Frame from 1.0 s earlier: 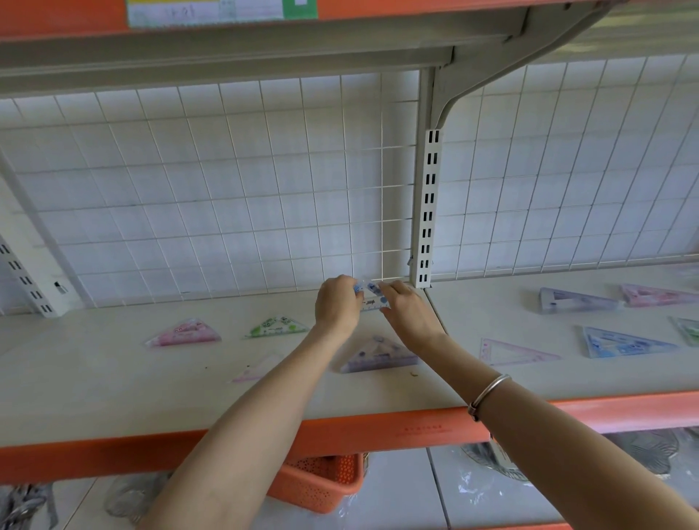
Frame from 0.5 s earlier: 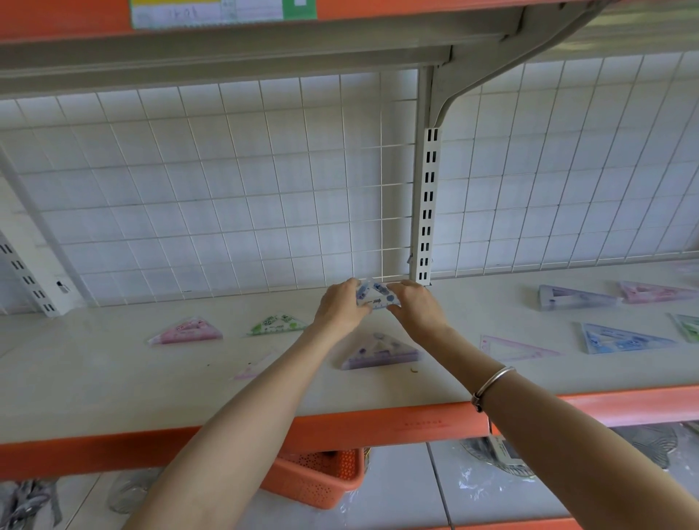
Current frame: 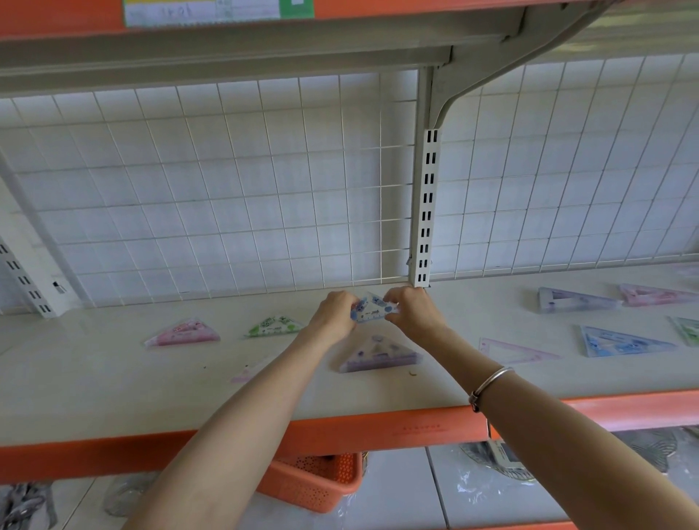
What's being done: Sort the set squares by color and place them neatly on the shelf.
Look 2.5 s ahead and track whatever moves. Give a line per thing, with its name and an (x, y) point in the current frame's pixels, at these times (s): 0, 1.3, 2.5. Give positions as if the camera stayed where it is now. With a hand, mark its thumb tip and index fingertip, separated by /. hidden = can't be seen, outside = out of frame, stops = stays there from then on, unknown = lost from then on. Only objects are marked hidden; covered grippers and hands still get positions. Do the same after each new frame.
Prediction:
left hand: (349, 322)/(359, 311) (345, 319)/(347, 299) (346, 328)/(344, 300)

